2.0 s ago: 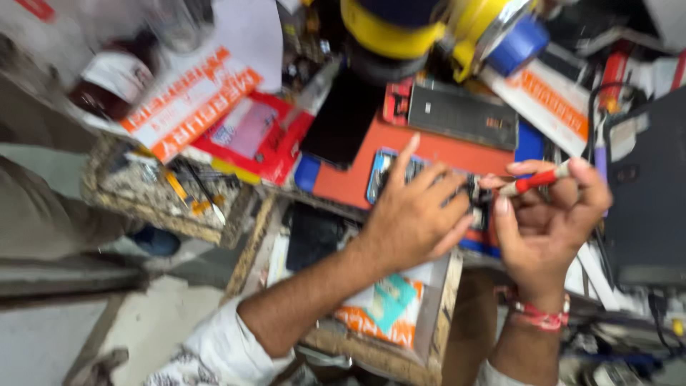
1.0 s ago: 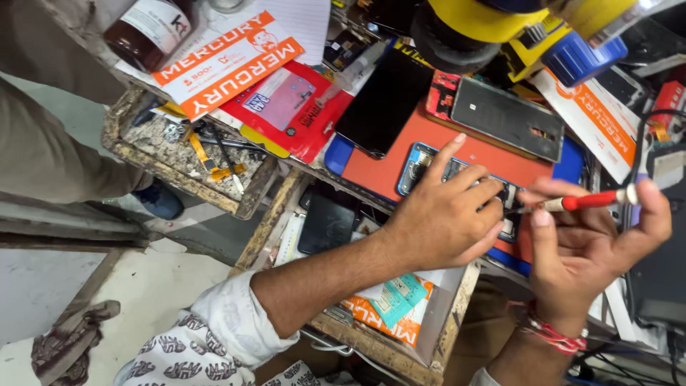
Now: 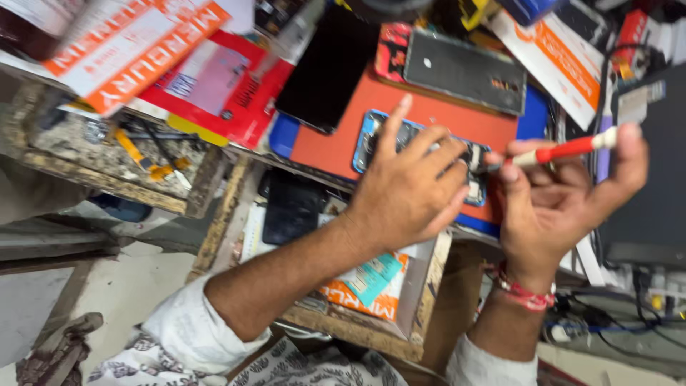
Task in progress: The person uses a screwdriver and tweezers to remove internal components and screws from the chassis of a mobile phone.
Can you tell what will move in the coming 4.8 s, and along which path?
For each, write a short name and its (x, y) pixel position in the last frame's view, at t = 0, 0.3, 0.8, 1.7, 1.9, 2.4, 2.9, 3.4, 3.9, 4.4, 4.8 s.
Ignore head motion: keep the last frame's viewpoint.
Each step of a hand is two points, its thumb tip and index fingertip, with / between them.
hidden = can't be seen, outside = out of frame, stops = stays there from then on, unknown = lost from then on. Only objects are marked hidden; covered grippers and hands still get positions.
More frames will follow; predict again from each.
red and white precision screwdriver: (555, 152) (575, 160) (544, 160) (527, 178) (538, 184) (525, 182) (519, 179) (533, 178) (538, 180) (567, 171) (575, 179)
left hand: (463, 196)/(457, 172) (463, 189)/(462, 181) (460, 186)/(460, 178) (463, 207)/(464, 194) (459, 201)/(464, 192) (459, 206)/(456, 202) (461, 203)/(464, 193) (466, 202)/(464, 192) (467, 204)/(480, 188) (473, 202)/(478, 189) (473, 200)/(468, 194)
right hand: (509, 171)/(612, 152) (531, 172)/(658, 158) (499, 183)/(603, 154) (487, 182)/(574, 175) (495, 180)/(582, 176) (497, 180)/(578, 175) (475, 188)/(562, 173) (482, 186)/(581, 162) (499, 186)/(589, 169) (521, 184)/(639, 170) (532, 190)/(645, 177)

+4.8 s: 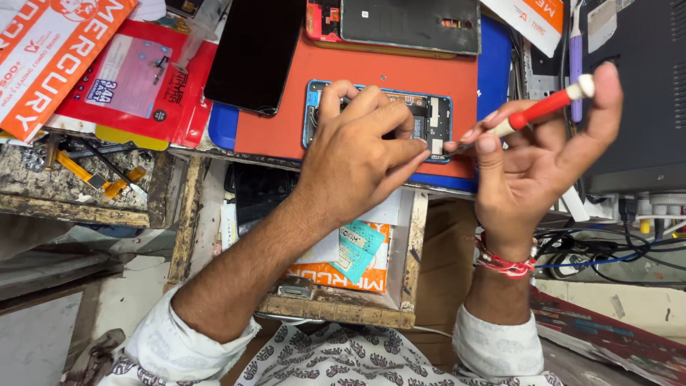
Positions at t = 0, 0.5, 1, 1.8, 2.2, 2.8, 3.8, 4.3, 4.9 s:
red and white precision screwdriver: (528, 116) (499, 139) (505, 133) (498, 128) (508, 133) (519, 110) (503, 102) (515, 115) (483, 96)
left hand: (422, 160)/(416, 155) (421, 160)/(417, 157) (419, 161)/(413, 156) (417, 161)/(409, 159) (419, 160)/(410, 160) (424, 171)/(418, 162) (404, 94)/(393, 102) (406, 82)/(406, 94) (421, 171)/(419, 145)
right hand: (487, 137)/(600, 99) (461, 143)/(542, 124) (464, 147)/(543, 115) (462, 149)/(554, 112) (461, 142)/(557, 114) (470, 135)/(597, 98) (462, 125)/(546, 87) (475, 126)/(559, 93) (474, 119)/(526, 68)

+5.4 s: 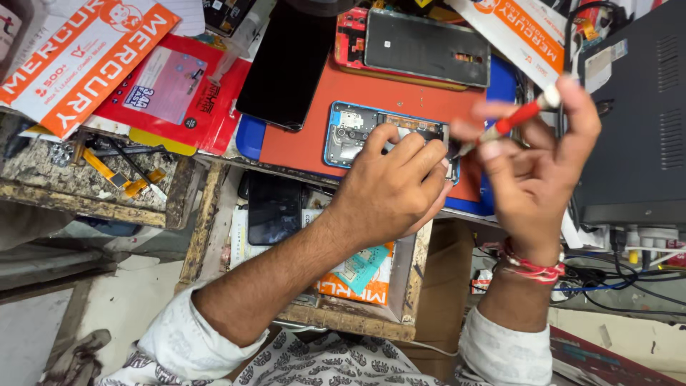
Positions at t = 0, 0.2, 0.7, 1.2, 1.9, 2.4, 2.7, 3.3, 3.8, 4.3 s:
red and white precision screwdriver: (511, 120) (513, 126) (520, 118) (529, 109) (508, 110) (516, 117) (509, 115) (506, 112) (517, 116) (561, 116)
left hand: (446, 192)/(438, 169) (444, 189)/(439, 166) (447, 187)/(435, 173) (441, 169)/(437, 161) (437, 168)/(434, 161) (443, 173)/(432, 169) (445, 174)/(430, 168) (444, 171)/(430, 167) (439, 164)/(440, 151) (433, 153)/(432, 146)
right hand: (487, 153)/(557, 100) (477, 143)/(557, 104) (483, 141)/(578, 97) (495, 135)/(595, 95) (470, 125)/(549, 83) (480, 129)/(564, 88) (482, 128)/(552, 94) (468, 144)/(550, 96) (469, 143)/(566, 103) (504, 127)/(624, 107)

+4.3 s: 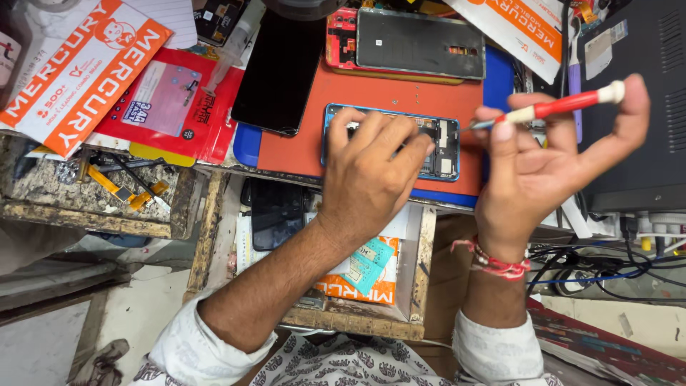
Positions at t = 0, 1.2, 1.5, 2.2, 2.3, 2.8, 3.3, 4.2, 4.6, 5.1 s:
red and white precision screwdriver: (552, 108) (491, 118) (487, 115) (491, 103) (491, 105) (494, 110) (488, 101) (507, 103) (521, 103) (528, 94)
left hand: (425, 152)/(423, 145) (403, 141)/(405, 133) (402, 143)/(403, 134) (403, 142)/(403, 134) (402, 142)/(405, 131) (403, 147)/(408, 137) (408, 145)/(408, 141) (419, 147)/(413, 144) (422, 149)/(417, 139) (397, 117)/(401, 96)
right hand: (495, 122)/(615, 96) (453, 123)/(524, 103) (449, 120)/(523, 96) (468, 124)/(537, 78) (451, 127)/(529, 84) (457, 140)/(531, 90) (455, 141)/(535, 89) (475, 136)/(569, 91) (479, 131)/(591, 94) (489, 121)/(594, 84)

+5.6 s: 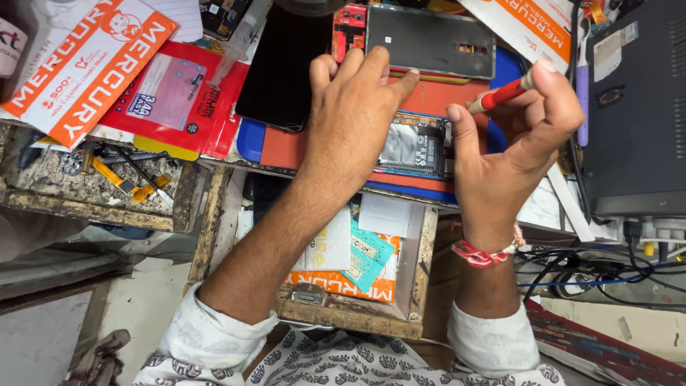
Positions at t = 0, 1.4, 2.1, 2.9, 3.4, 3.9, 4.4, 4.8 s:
red and white precision screwdriver: (498, 96) (491, 82) (503, 79) (532, 83) (513, 93) (511, 105) (512, 88) (503, 82)
left hand: (394, 94)/(414, 68) (414, 146)/(414, 128) (415, 145)/(415, 127) (380, 101)/(394, 81) (393, 124)/(409, 93) (404, 138)/(420, 108) stops
right hand: (457, 106)/(537, 82) (449, 108)/(530, 57) (464, 109)/(556, 53) (495, 117)/(584, 76) (477, 111)/(558, 66) (480, 106)/(561, 81) (477, 105)/(551, 62) (460, 113)/(541, 64)

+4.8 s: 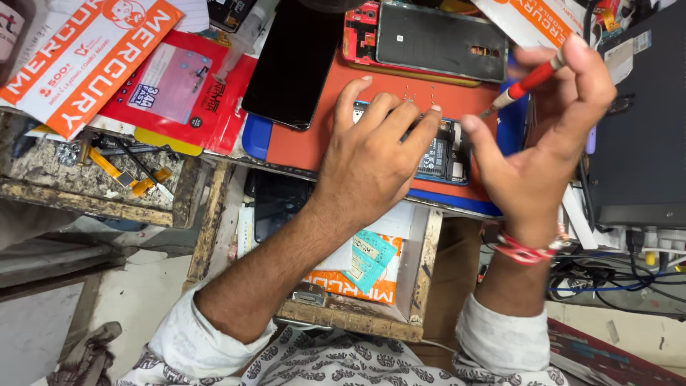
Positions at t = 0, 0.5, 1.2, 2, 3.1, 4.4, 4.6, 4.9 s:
red and white precision screwdriver: (525, 85) (528, 88) (533, 86) (551, 91) (540, 160) hidden hidden hidden
left hand: (415, 143)/(432, 112) (422, 142)/(436, 114) (419, 144)/(436, 115) (434, 149)/(432, 127) (394, 90)/(418, 65) (429, 189)/(445, 103) (427, 189)/(446, 104) (423, 189)/(443, 103)
right hand: (476, 114)/(569, 68) (476, 108)/(573, 58) (489, 121)/(588, 74) (506, 107)/(634, 65) (529, 152)/(553, 145) (456, 158)/(478, 120) (446, 144)/(484, 114) (435, 127)/(480, 98)

